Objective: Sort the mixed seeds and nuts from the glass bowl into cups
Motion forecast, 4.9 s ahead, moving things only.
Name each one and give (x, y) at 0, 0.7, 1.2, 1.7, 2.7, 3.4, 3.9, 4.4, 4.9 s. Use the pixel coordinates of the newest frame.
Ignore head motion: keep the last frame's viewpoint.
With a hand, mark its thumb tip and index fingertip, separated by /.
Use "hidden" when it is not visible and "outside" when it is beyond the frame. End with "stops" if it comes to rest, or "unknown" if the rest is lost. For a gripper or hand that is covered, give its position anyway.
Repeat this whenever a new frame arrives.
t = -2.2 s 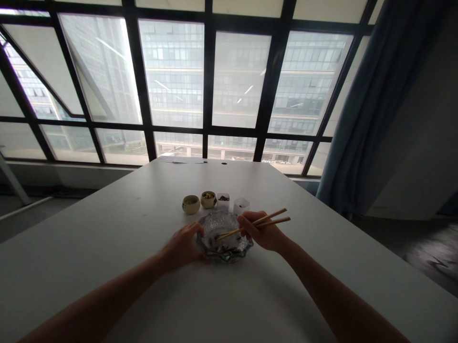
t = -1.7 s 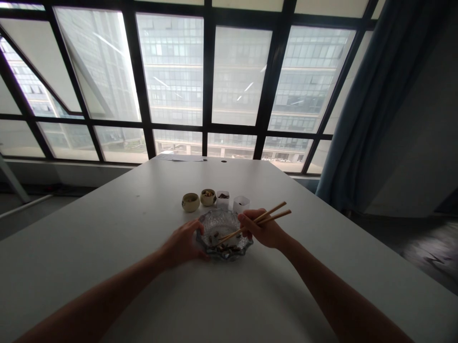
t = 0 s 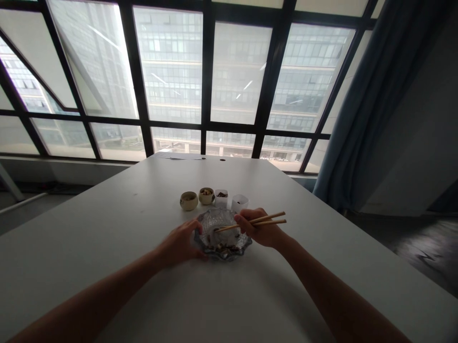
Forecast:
pair of wooden chopsticks: (251, 223) (253, 221) (270, 211) (268, 215) (266, 218) (274, 202) (275, 204) (268, 203) (260, 212)
right hand: (233, 217)/(243, 232) (236, 213)/(244, 229) (252, 202)/(259, 220) (246, 215)/(257, 228) (246, 217)/(258, 230) (273, 184)/(269, 201) (264, 193)/(264, 203) (258, 195)/(259, 204) (248, 201)/(248, 217)

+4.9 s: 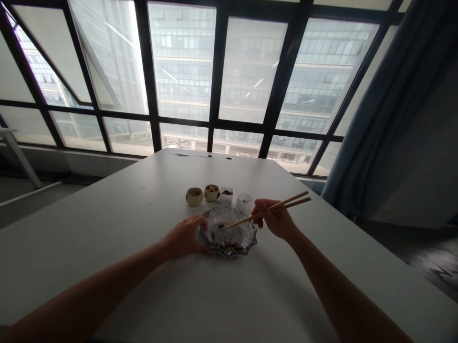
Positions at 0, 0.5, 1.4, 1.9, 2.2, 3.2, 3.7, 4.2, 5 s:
pair of wooden chopsticks: (267, 212) (264, 216) (269, 216) (261, 221) (266, 215) (266, 208) (259, 214) (262, 192) (252, 212)
left hand: (210, 254)/(205, 232) (208, 254)/(204, 232) (209, 254)/(204, 232) (210, 255)/(205, 232) (210, 256)/(205, 232) (211, 255)/(206, 230) (210, 252)/(208, 227) (201, 248)/(205, 227) (201, 247)/(204, 226)
right hand: (255, 199)/(254, 216) (250, 204)/(251, 221) (255, 201)/(258, 221) (240, 218)/(250, 232) (248, 208)/(252, 223) (252, 201)/(254, 212) (241, 208)/(247, 222) (257, 180)/(255, 191) (241, 206)/(237, 220)

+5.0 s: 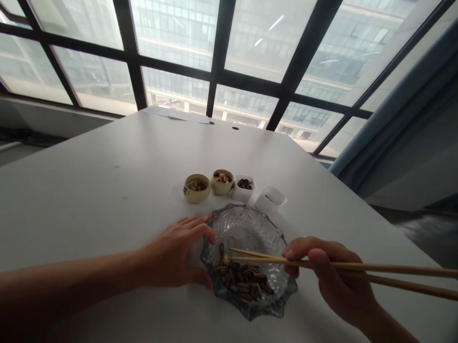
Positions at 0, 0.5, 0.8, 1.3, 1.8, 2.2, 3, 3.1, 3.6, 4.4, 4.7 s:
pair of wooden chopsticks: (336, 268) (338, 294) (343, 305) (321, 281) (304, 260) (320, 210) (297, 188) (303, 185) (294, 167) (279, 188) (292, 175)
scalloped glass bowl: (248, 260) (241, 245) (238, 238) (238, 238) (237, 234) (236, 224) (236, 214) stops
left hand: (211, 290)/(213, 246) (212, 278)/(207, 238) (211, 270)/(206, 234) (209, 268)/(207, 233) (210, 261)/(210, 225) (212, 247)/(208, 217) (214, 235)/(209, 208) stops
right hand: (307, 249)/(287, 264) (280, 262)/(283, 283) (280, 269)/(286, 295) (273, 263)/(270, 270) (272, 244)/(268, 256) (300, 198)/(284, 206) (299, 173)/(283, 183) (302, 170)/(285, 181) (285, 149)/(262, 170) (265, 177)/(259, 193) (288, 156)/(275, 173)

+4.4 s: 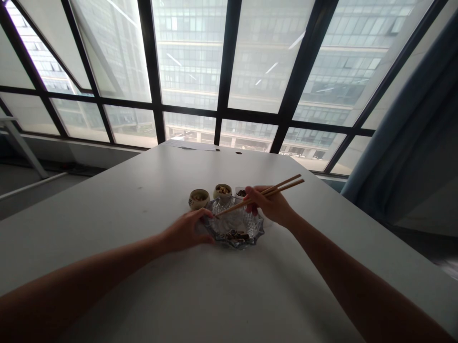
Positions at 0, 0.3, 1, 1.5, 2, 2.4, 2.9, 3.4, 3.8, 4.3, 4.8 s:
pair of wooden chopsticks: (259, 197) (272, 188) (278, 198) (270, 204) (285, 184) (290, 182) (273, 204) (294, 182) (294, 179) (269, 199) (280, 189)
right hand: (245, 188)/(247, 202) (264, 173)/(261, 188) (259, 195)/(264, 208) (248, 209)/(258, 219) (275, 172)/(272, 184) (270, 174)/(272, 188) (253, 209)/(263, 218) (269, 178)/(270, 191) (269, 174)/(271, 189) (246, 195)/(260, 211) (256, 185)/(263, 200)

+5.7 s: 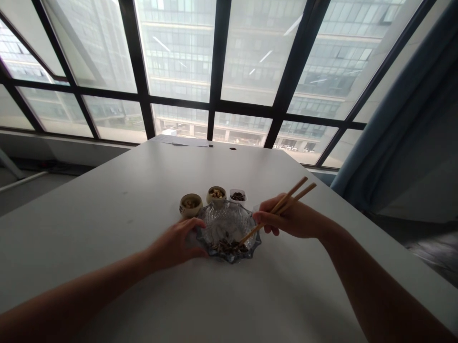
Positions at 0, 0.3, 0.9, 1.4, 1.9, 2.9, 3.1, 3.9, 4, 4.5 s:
pair of wooden chopsticks: (276, 212) (287, 193) (283, 188) (292, 184) (271, 203) (290, 188) (286, 193) (270, 208) (272, 207) (267, 207)
right hand: (250, 218)/(261, 231) (267, 185)/(268, 201) (273, 173)/(271, 189) (275, 172)/(271, 186) (250, 201)/(256, 215) (267, 178)/(267, 191) (260, 188)/(261, 203) (245, 209)/(255, 226) (246, 207)/(255, 223) (242, 209)/(252, 224)

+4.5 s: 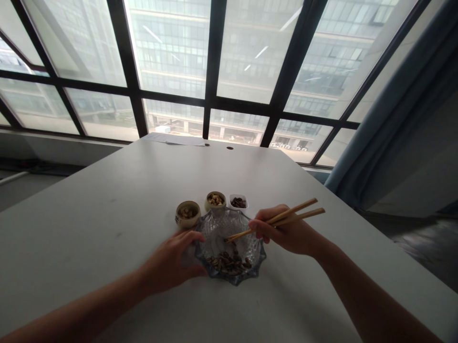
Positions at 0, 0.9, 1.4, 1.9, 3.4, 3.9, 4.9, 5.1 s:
pair of wooden chopsticks: (276, 222) (329, 192) (308, 206) (276, 227) (283, 221) (279, 224) (302, 207) (275, 219)
right hand: (247, 224)/(257, 239) (308, 181)/(305, 197) (285, 197)/(282, 215) (247, 229)/(260, 246) (253, 224)/(268, 241) (249, 230)/(265, 244) (269, 201)/(273, 221) (247, 215)/(260, 234)

